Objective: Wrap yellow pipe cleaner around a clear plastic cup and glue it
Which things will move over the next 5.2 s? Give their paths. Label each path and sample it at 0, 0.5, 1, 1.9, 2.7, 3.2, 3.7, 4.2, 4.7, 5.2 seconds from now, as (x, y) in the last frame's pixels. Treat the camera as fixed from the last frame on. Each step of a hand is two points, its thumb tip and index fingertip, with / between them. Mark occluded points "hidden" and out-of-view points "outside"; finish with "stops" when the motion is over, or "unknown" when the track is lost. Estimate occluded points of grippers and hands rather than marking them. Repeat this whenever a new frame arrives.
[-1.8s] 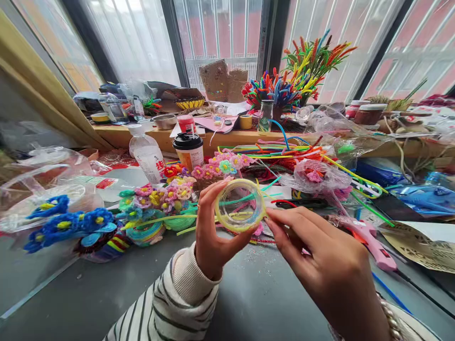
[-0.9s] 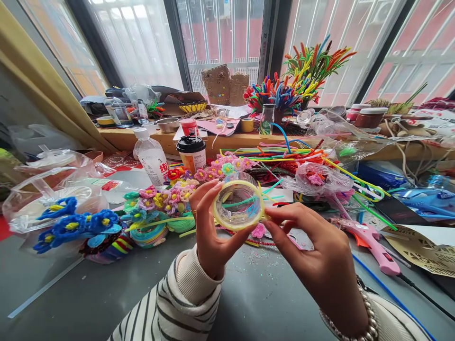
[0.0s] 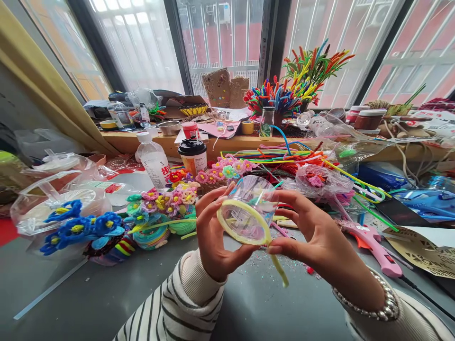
clear plastic cup: (250, 208) (261, 197) (263, 197) (260, 204) (247, 196) (244, 198) (245, 197) (245, 197) (247, 197) (252, 200)
yellow pipe cleaner: (262, 241) (260, 223) (262, 223) (263, 228) (255, 222) (256, 214) (256, 214) (256, 214) (256, 215) (257, 219)
left hand: (259, 244)/(222, 201) (260, 228)/(242, 192) (264, 231)/(242, 186) (269, 227)/(249, 196) (245, 209)/(242, 196) (244, 209)/(243, 204) (243, 208)/(246, 203) (243, 207)/(245, 198) (242, 208)/(247, 202) (241, 209)/(255, 204)
right hand: (265, 243)/(268, 200) (262, 233)/(269, 199) (283, 208)/(273, 218) (274, 209)/(268, 214) (276, 248)/(271, 238) (279, 221)/(276, 220) (279, 218)/(277, 217) (276, 217)/(275, 218) (272, 218)/(272, 223) (272, 222)/(275, 225)

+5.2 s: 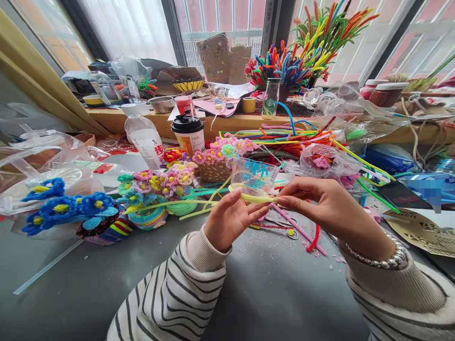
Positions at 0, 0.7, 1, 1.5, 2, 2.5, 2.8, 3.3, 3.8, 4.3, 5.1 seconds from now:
clear plastic cup: (253, 179) (256, 180) (262, 184) (270, 177) (261, 180) (256, 178) (253, 178) (249, 175) (251, 176) stops
yellow pipe cleaner: (259, 199) (260, 200) (261, 205) (266, 195) (256, 195) (252, 193) (249, 191) (248, 190) (249, 190) (251, 191) (254, 195)
left hand: (242, 188)/(256, 185) (243, 188)/(258, 185) (245, 189)/(266, 192) (232, 178)/(251, 177) (252, 191)/(253, 183) (249, 188)/(250, 183) (249, 189)/(247, 183) (241, 185)/(246, 179) (239, 183)/(250, 180) (239, 183)/(252, 181) (252, 190)/(243, 180)
right hand: (276, 202)/(278, 206) (279, 202)/(277, 158) (280, 207)/(284, 195) (285, 197)/(295, 192) (271, 198)/(278, 191) (265, 199)/(269, 181) (261, 200)/(265, 179) (270, 189)/(269, 169) (266, 192)/(273, 178) (265, 194)/(273, 182) (280, 184)/(275, 171)

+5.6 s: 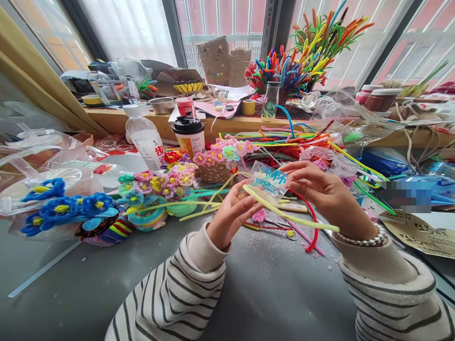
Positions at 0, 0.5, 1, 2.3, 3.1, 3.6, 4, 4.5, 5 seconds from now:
clear plastic cup: (268, 183) (273, 199) (262, 195) (257, 198) (257, 200) (253, 195) (254, 198) (243, 190) (240, 180)
yellow pipe cleaner: (274, 209) (272, 205) (266, 186) (254, 193) (256, 196) (251, 192) (237, 201) (225, 194) (225, 182)
left hand: (255, 200)/(252, 181) (243, 192)/(255, 182) (258, 204)/(252, 204) (255, 210)/(258, 206) (256, 212)/(255, 208) (251, 206)/(252, 203) (239, 204)/(239, 207) (225, 194)/(224, 196) (228, 179)/(229, 178)
right hand: (289, 186)/(286, 187) (289, 192)/(289, 199) (291, 174)/(274, 179) (266, 216)/(267, 183) (265, 220)/(267, 185) (260, 227)/(267, 174) (267, 220)/(271, 172) (310, 174)/(309, 175) (320, 168)/(317, 172)

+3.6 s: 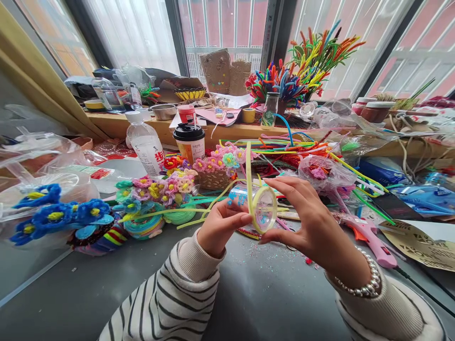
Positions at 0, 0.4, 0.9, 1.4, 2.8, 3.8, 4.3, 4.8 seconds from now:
clear plastic cup: (254, 204) (255, 207) (244, 199) (241, 188) (249, 193) (272, 221) (272, 224) (273, 226)
yellow pipe cleaner: (252, 201) (237, 210) (225, 203) (226, 190) (237, 192) (275, 218) (277, 221) (277, 222)
left hand: (252, 216)/(253, 212) (240, 214)/(239, 216) (226, 203)/(225, 205) (228, 187)/(230, 186) (240, 193)/(247, 183) (276, 237)/(277, 233) (276, 242)/(274, 238) (277, 247)/(274, 242)
right hand: (261, 238)/(268, 183) (267, 230)/(272, 181) (310, 184)/(310, 185) (321, 178)/(318, 182) (306, 232)/(294, 235) (278, 250)/(288, 207) (277, 251)/(287, 211) (278, 253)/(288, 211)

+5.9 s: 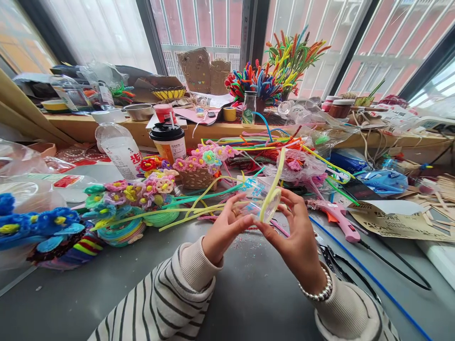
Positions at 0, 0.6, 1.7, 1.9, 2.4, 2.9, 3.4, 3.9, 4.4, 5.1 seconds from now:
clear plastic cup: (259, 199) (248, 199) (249, 196) (250, 195) (249, 197) (248, 197) (236, 197) (237, 197) (237, 197) (226, 185)
yellow pipe cleaner: (270, 195) (269, 201) (271, 208) (270, 209) (265, 205) (261, 203) (244, 194) (244, 195) (244, 194) (229, 184)
left hand: (254, 215)/(246, 194) (254, 216)/(238, 190) (249, 208)/(239, 187) (249, 208)/(243, 189) (248, 213)/(246, 193) (244, 214)/(249, 193) (234, 204)/(248, 194) (232, 204)/(247, 195) (233, 204)/(245, 195) (219, 194)/(232, 182)
right hand: (260, 222)/(278, 191) (266, 219)/(267, 197) (276, 209)/(274, 198) (282, 204)/(279, 196) (275, 201)/(271, 198) (267, 200)/(265, 196) (248, 191)/(245, 190) (246, 190)/(244, 191) (246, 191)/(244, 192) (332, 210)/(339, 209)

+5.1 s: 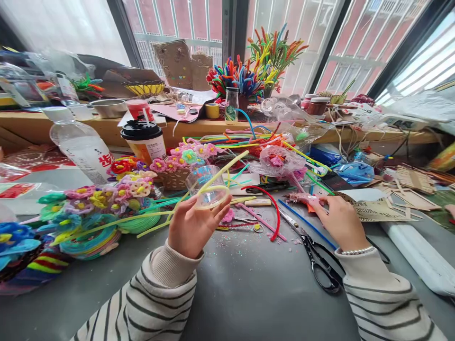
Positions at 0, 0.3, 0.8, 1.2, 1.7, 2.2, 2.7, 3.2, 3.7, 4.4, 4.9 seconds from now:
clear plastic cup: (207, 186) (209, 185) (209, 188) (209, 188) (220, 194) (230, 201) (232, 201) (232, 200) (232, 200) (230, 200) (228, 199)
yellow pipe cleaner: (210, 185) (212, 184) (212, 184) (211, 185) (224, 189) (235, 199) stops
pink hot glue gun: (310, 201) (310, 201) (315, 200) (332, 192) (293, 179) (291, 183) (293, 184) (291, 184) (293, 184) (298, 185) (299, 185)
left hand: (199, 196)/(214, 182) (202, 195)/(215, 183) (203, 196)/(213, 184) (203, 197)/(210, 190) (213, 203)/(226, 194) (224, 210)/(240, 204) (225, 212)/(237, 200) (225, 212)/(236, 198) (224, 212)/(233, 200) (223, 212)/(232, 197) (220, 210)/(229, 202)
right hand: (311, 203)/(317, 201) (302, 206)/(312, 204) (314, 205)/(321, 205) (327, 198)/(333, 198) (284, 196)/(304, 179) (285, 199)/(307, 178) (286, 202)/(304, 183) (288, 205)/(300, 182) (289, 205)/(302, 185) (291, 203)/(303, 195) (292, 202)/(306, 194)

